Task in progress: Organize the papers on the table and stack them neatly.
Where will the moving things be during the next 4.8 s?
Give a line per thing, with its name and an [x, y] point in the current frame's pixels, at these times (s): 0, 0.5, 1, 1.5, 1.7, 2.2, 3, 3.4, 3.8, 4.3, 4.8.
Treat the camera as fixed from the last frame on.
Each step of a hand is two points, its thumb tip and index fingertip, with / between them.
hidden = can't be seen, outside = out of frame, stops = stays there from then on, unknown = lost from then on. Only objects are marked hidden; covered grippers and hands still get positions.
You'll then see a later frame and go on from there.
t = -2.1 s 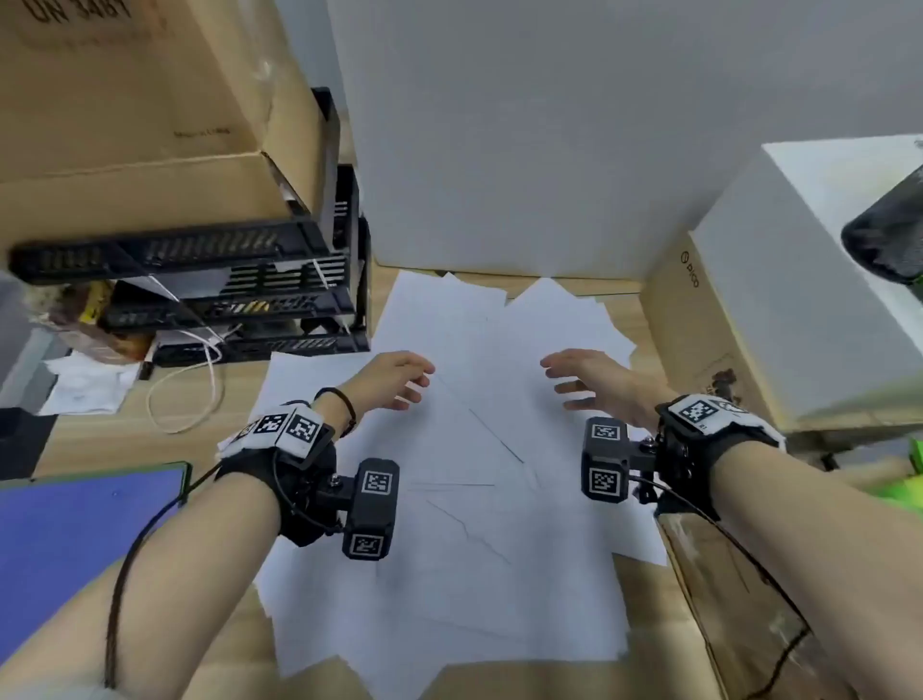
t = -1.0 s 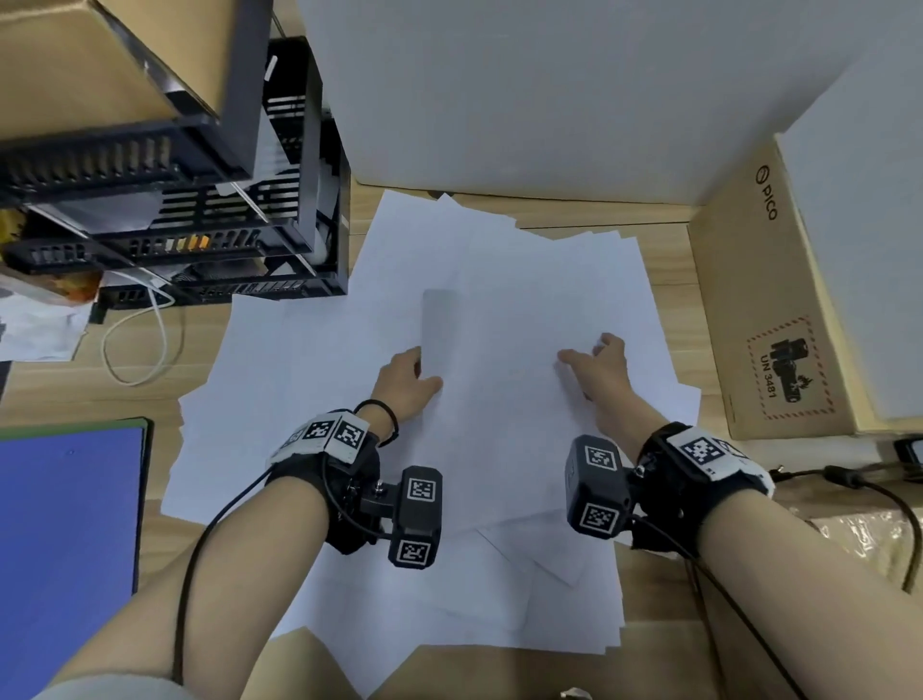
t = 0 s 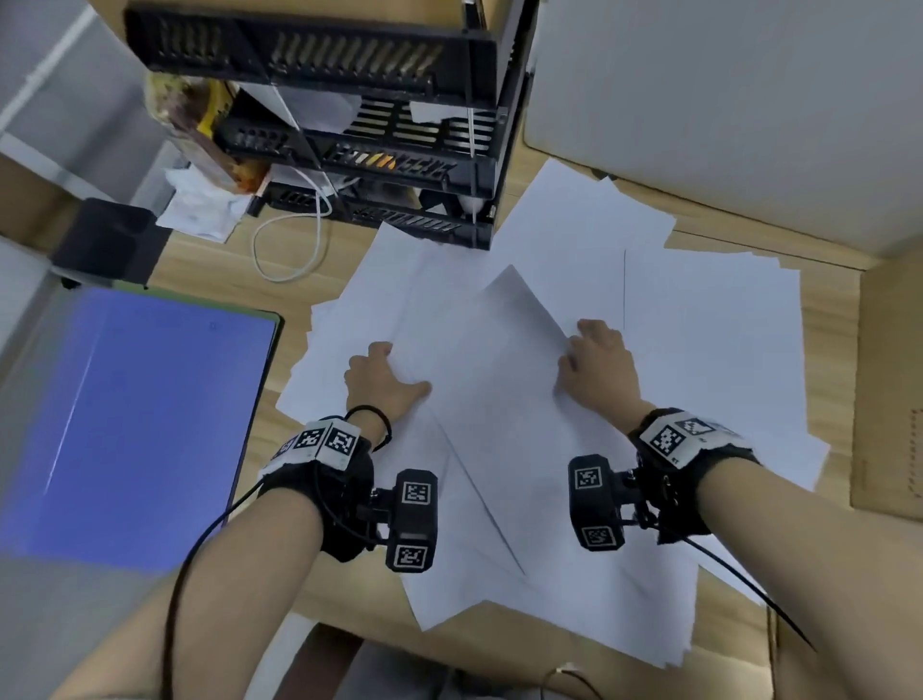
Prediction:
stack of white papers: [512, 419] [487, 449] [521, 393] [517, 404] [492, 391] [476, 265] [485, 361] [481, 385] [509, 364] [527, 361] [524, 371]
left hand: [428, 382]/[389, 347] [425, 388]/[411, 378] [403, 345]/[405, 334] [450, 349]/[404, 313] [422, 329]/[427, 308] [417, 288]/[420, 246] [427, 325]/[434, 324] [432, 353]/[442, 353] [447, 328]/[430, 309] [452, 336]/[452, 342] [490, 346]/[453, 319]
right hand: [571, 360]/[576, 366] [522, 426]/[559, 386] [583, 368]/[587, 348] [563, 389]/[563, 366] [565, 393]/[574, 371] [535, 338]/[534, 296] [559, 392]/[541, 371] [674, 451]/[666, 433] [619, 434]/[611, 395] [628, 379]/[665, 362] [574, 425]/[567, 403]

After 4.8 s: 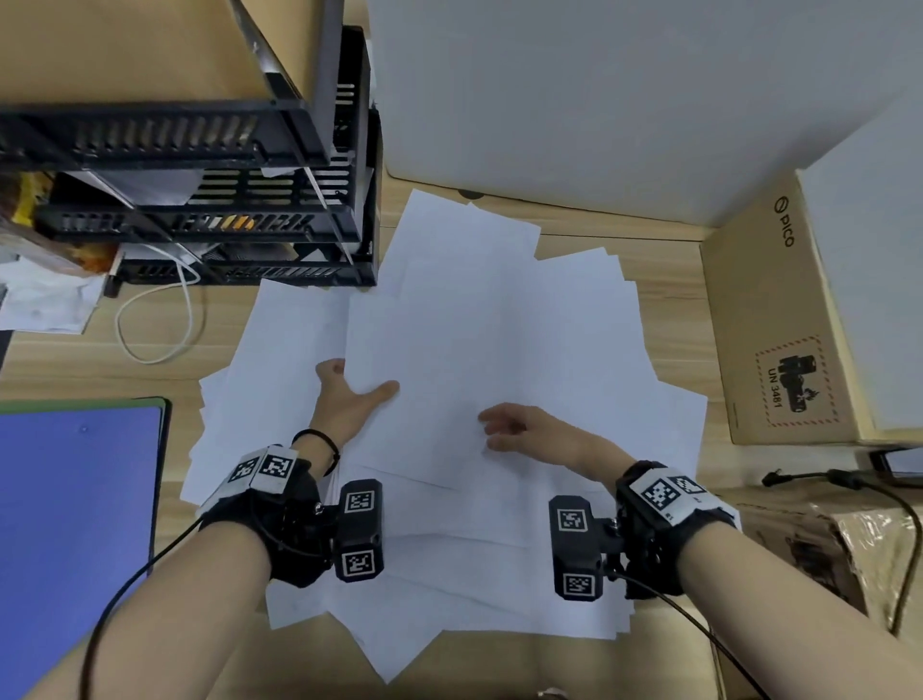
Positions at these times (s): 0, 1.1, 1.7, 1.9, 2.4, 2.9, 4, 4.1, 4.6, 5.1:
stack of white papers: [433, 397] [392, 419] [429, 464] [440, 490] [458, 469] [451, 453] [466, 432] [465, 427] [453, 440] [529, 413]
left hand: [394, 381]/[354, 361] [310, 418]/[305, 392] [344, 398]/[340, 382] [349, 426]/[352, 413] [417, 420]/[433, 404] [363, 379]/[356, 373] [435, 343]/[439, 339] [416, 335]/[419, 325] [404, 353]/[406, 344] [399, 341]/[406, 315]
right hand: [489, 439]/[480, 417] [530, 394]/[480, 411] [567, 490]/[543, 479] [591, 466]/[571, 456] [511, 444]/[497, 456] [592, 395]/[606, 374] [540, 408]/[539, 389] [547, 409]/[543, 390] [571, 372]/[542, 382] [585, 408]/[588, 399]

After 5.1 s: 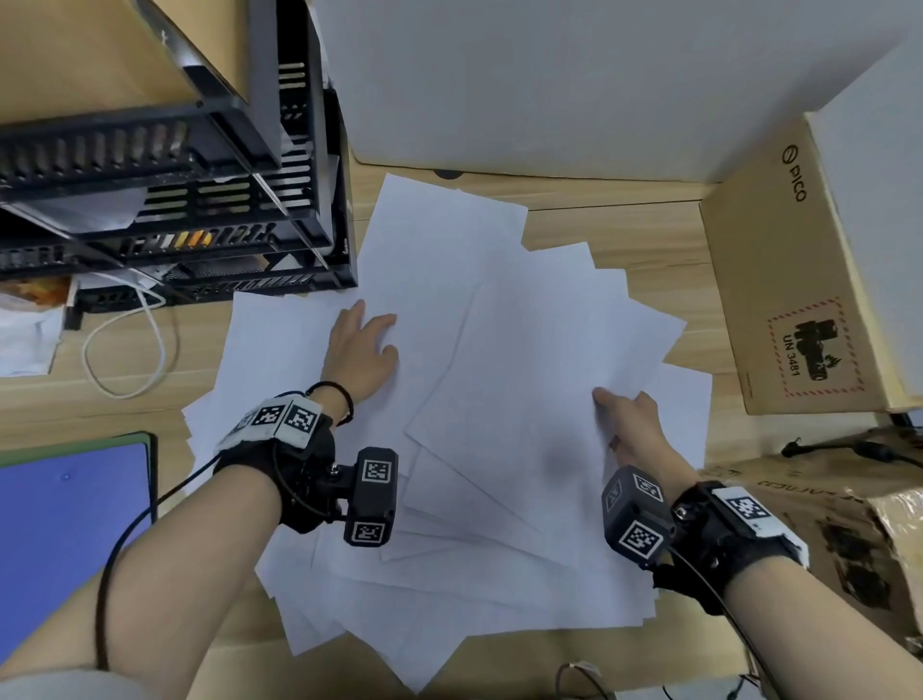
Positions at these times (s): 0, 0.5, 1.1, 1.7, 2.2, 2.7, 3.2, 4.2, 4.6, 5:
stack of white papers: [534, 404] [481, 406] [509, 438] [380, 525] [433, 457] [495, 400] [482, 426] [380, 453] [355, 540] [334, 509]
left hand: [389, 344]/[393, 315] [378, 410]/[402, 370] [361, 451]/[348, 402] [291, 447]/[299, 432] [287, 398]/[303, 390] [364, 365]/[363, 332] [411, 429]/[421, 406] [317, 471]/[308, 425] [284, 520]/[283, 447] [196, 475]/[185, 418]
right hand: [592, 395]/[594, 384] [543, 370]/[547, 369] [573, 392]/[561, 371] [413, 435]/[405, 420] [497, 384]/[507, 363] [577, 383]/[580, 374] [539, 386]/[540, 375] [483, 452]/[475, 395] [488, 495]/[457, 455] [453, 437]/[461, 381]

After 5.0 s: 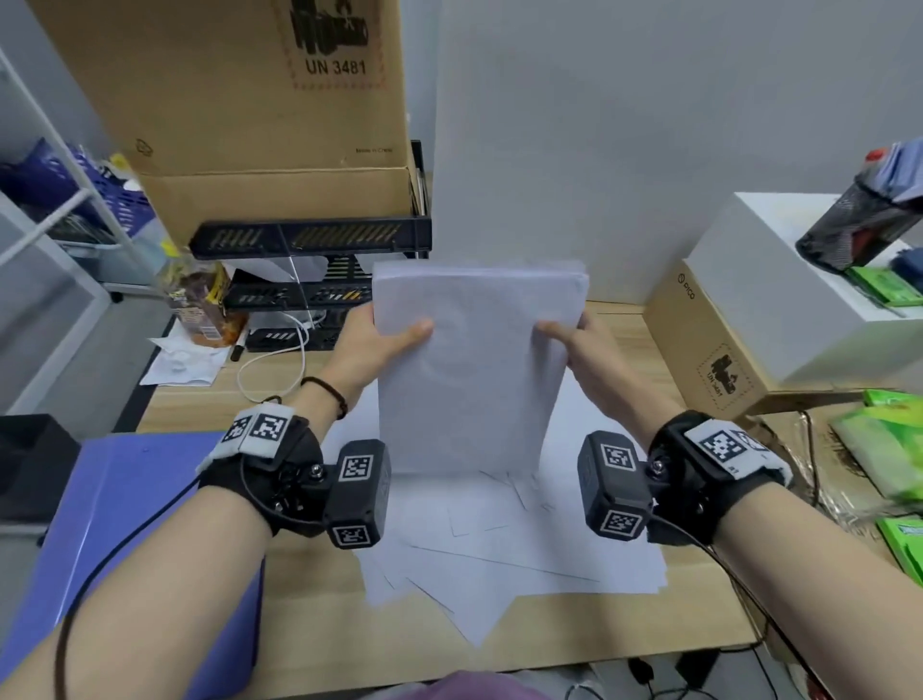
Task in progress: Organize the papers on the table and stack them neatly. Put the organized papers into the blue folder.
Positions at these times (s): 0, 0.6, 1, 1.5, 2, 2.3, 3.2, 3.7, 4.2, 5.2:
stack of white papers: [473, 368] [463, 372] [465, 413] [479, 441] [402, 463] [317, 519] [263, 564] [323, 466] [454, 441] [358, 498]
blue folder: [130, 548] [130, 548] [130, 548] [130, 548] [130, 548] [130, 548] [155, 562] [229, 490] [376, 474] [286, 477]
left hand: [431, 322]/[424, 304] [422, 340]/[419, 328] [429, 420]/[424, 403] [442, 430]/[443, 419] [355, 449]/[350, 436] [227, 522]/[229, 517] [125, 644]/[74, 688] [160, 559]/[175, 555] [347, 480]/[351, 497] [181, 528]/[165, 494]
right hand: [534, 326]/[534, 309] [524, 328]/[520, 317] [524, 421]/[509, 406] [537, 408]/[520, 408] [434, 444]/[429, 451] [355, 484]/[354, 485] [313, 537]/[315, 541] [368, 445]/[358, 450] [487, 414]/[475, 414] [400, 474]/[394, 489]

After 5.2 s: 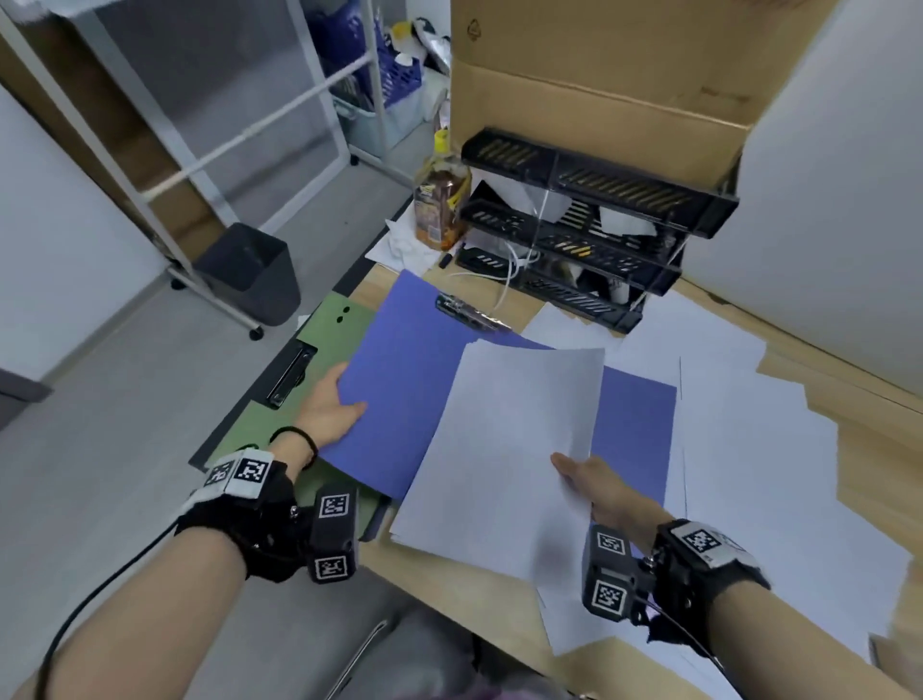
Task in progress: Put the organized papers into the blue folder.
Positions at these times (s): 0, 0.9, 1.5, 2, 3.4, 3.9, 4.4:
stack of white papers: [505, 455] [704, 417] [640, 451] [614, 455] [596, 451] [595, 453] [576, 475]
blue folder: [447, 397] [503, 425] stops
left hand: [364, 404]/[360, 368] [598, 408]/[623, 387] [552, 409]/[559, 409] [515, 410]/[515, 384] [526, 451]/[503, 440] [501, 443]/[510, 439] [486, 436]/[482, 450]
right hand: [554, 456]/[541, 465] [724, 452]/[734, 423] [683, 445]/[681, 470] [649, 450]/[654, 465] [627, 448]/[624, 448] [650, 460]/[656, 450] [633, 486]/[638, 469]

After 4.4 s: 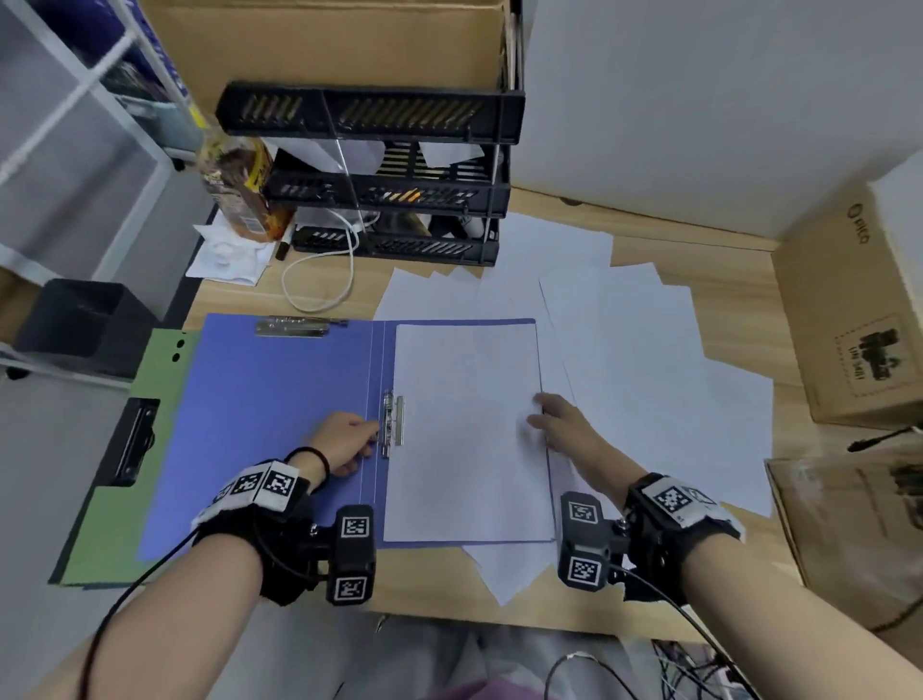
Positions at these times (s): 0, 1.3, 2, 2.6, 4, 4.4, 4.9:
stack of white papers: [469, 430] [513, 433] stops
stack of white papers: [627, 361] [638, 358] [694, 385] [572, 316] [510, 345] stops
white paper sheet: [545, 260] [545, 260] [545, 260] [545, 260] [583, 284] [580, 284] [582, 295]
left hand: [377, 424]/[376, 441] [596, 343]/[584, 309] [653, 363]/[645, 363] [532, 334]/[526, 303] [467, 346]/[470, 349] stops
right hand: [531, 416]/[535, 396] [667, 357]/[679, 373] [745, 398]/[746, 378] [626, 353]/[614, 329] [610, 305]/[632, 304] [579, 316]/[629, 279] [589, 313]/[609, 311]

